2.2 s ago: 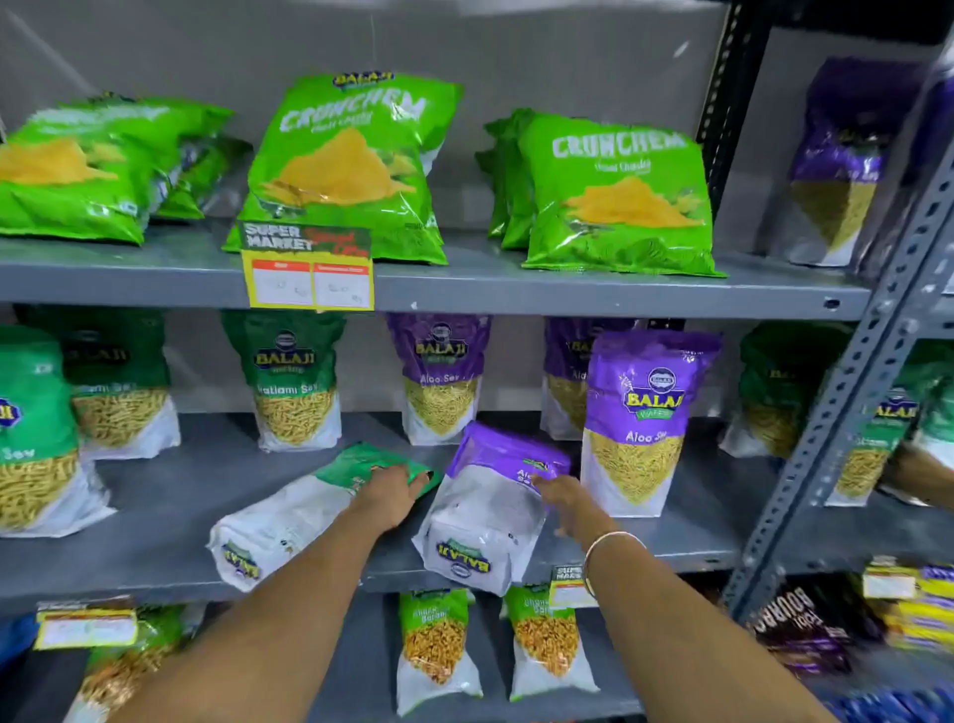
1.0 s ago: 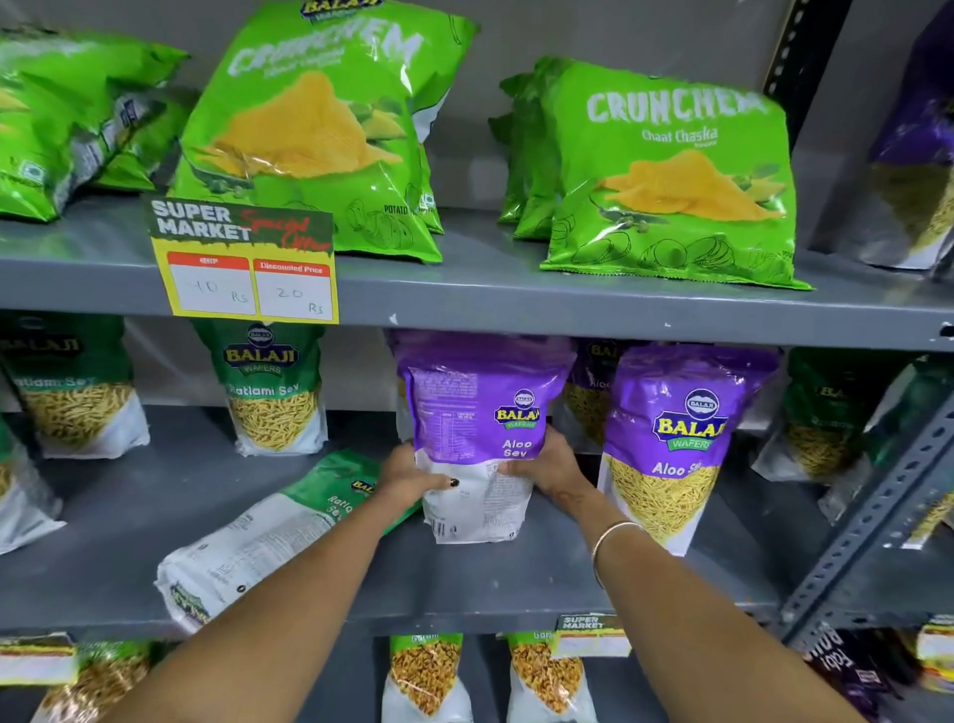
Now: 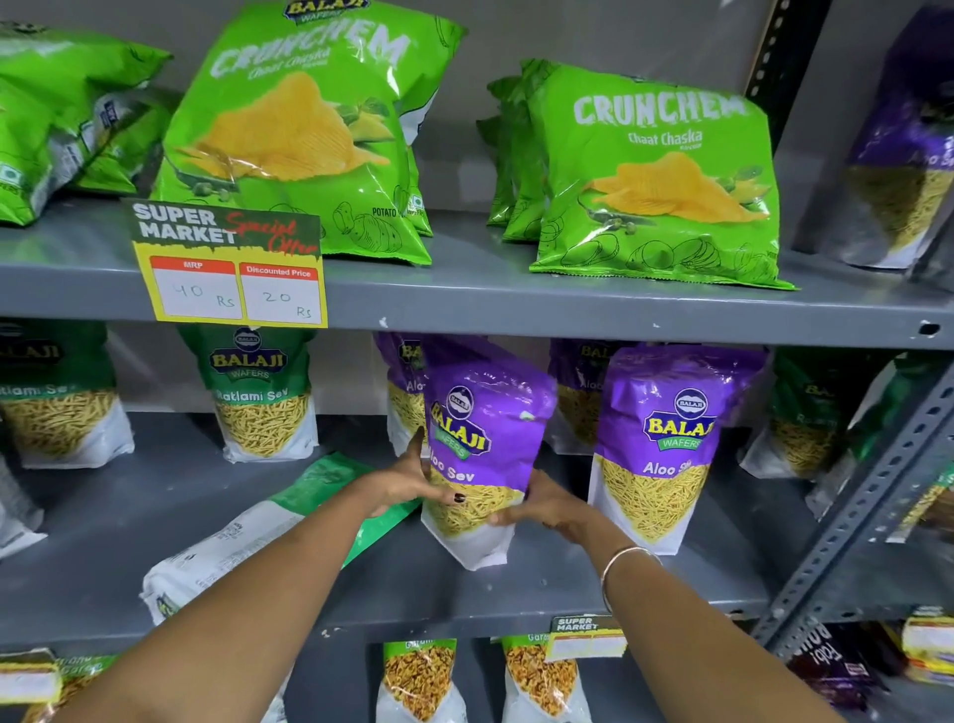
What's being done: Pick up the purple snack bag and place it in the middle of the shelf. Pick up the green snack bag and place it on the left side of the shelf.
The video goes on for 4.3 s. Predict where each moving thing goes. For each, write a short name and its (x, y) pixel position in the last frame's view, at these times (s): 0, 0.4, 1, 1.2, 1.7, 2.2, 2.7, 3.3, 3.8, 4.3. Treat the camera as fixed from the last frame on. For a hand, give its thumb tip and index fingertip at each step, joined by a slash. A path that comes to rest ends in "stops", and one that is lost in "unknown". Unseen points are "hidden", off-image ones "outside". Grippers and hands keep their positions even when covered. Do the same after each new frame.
green Ratlami Sev snack bag: (268, 537) (268, 537) (268, 537) (284, 558) (222, 565) (213, 472) (198, 437) (194, 450) (204, 449) (219, 439)
left hand: (458, 508)/(435, 436) (441, 499)/(426, 454) (402, 489)/(389, 466) (294, 486)/(275, 487) (240, 540)/(229, 554) (201, 524)/(216, 486) (184, 515)/(190, 464) (195, 510)/(205, 461) (184, 514)/(206, 457) (210, 500)/(203, 464)
right hand: (488, 530)/(489, 482) (511, 501)/(508, 469) (500, 537)/(527, 544) (461, 569)/(493, 572) (285, 538)/(282, 550) (256, 518)/(283, 478) (238, 487)/(290, 452) (196, 537)/(237, 479) (230, 533)/(256, 477) (267, 507)/(288, 463)

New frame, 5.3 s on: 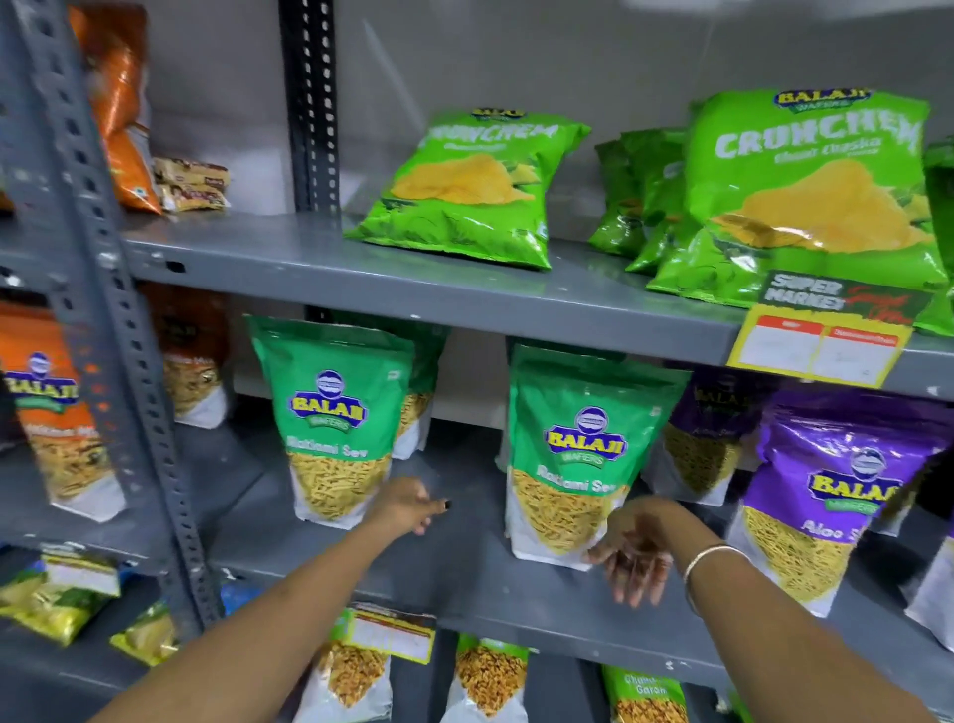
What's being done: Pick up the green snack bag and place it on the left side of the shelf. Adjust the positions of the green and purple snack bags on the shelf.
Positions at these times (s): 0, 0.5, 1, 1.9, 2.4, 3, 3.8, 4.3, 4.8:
green Ratlami Sev snack bag: (578, 455) (578, 455) (578, 455) (578, 455) (578, 455) (578, 460) (578, 494) stops
green Ratlami Sev snack bag: (331, 420) (333, 419) (325, 447) (314, 458) (305, 457) stops
left hand: (437, 506)/(418, 509) (310, 506)/(303, 464) (297, 534)/(299, 488) (289, 560)/(277, 500) (437, 585)/(435, 525) (545, 540)/(519, 498) (545, 582)/(510, 535) stops
right hand: (576, 558)/(600, 574) (346, 505)/(377, 471) (333, 539)/(379, 497) (323, 546)/(375, 502) (553, 538)/(629, 534) (580, 542)/(582, 501) (586, 588)/(589, 540) (582, 584)/(593, 539) (583, 581)/(597, 538)

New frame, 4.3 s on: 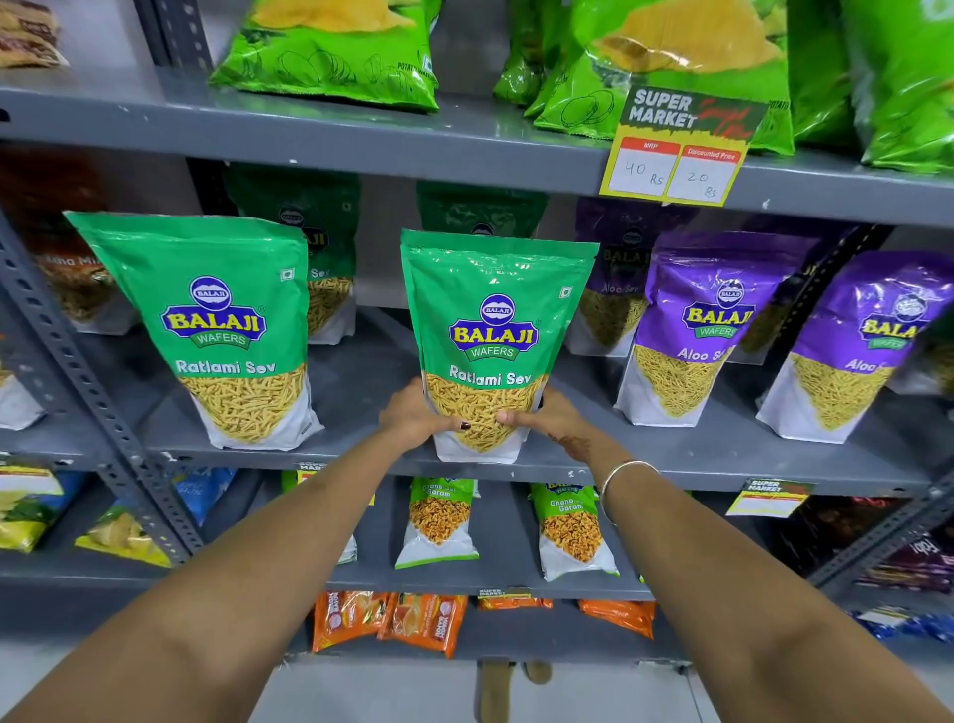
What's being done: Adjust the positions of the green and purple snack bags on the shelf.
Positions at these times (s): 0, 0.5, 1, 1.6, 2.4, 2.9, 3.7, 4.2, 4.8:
purple Aloo Sev snack bag: (701, 329) (701, 329) (701, 329) (684, 332) (694, 360) (695, 363) (708, 365) stops
purple Aloo Sev snack bag: (856, 346) (856, 346) (856, 346) (856, 346) (856, 346) (856, 346) (856, 346) (840, 349) (868, 371)
left hand: (466, 424)/(437, 391) (463, 422)/(437, 389) (463, 395)/(406, 342) (685, 397)/(635, 372) (685, 434)/(628, 406) (667, 436)/(624, 407) (696, 437)/(655, 382) (820, 413)/(757, 374) (852, 446)/(809, 428)
right hand: (495, 418)/(507, 385) (496, 416)/(511, 385) (546, 413)/(568, 407) (687, 400)/(686, 373) (693, 430)/(694, 396) (698, 434)/(696, 396) (747, 425)/(758, 411) (858, 407)/(875, 383) (882, 445)/(865, 418)

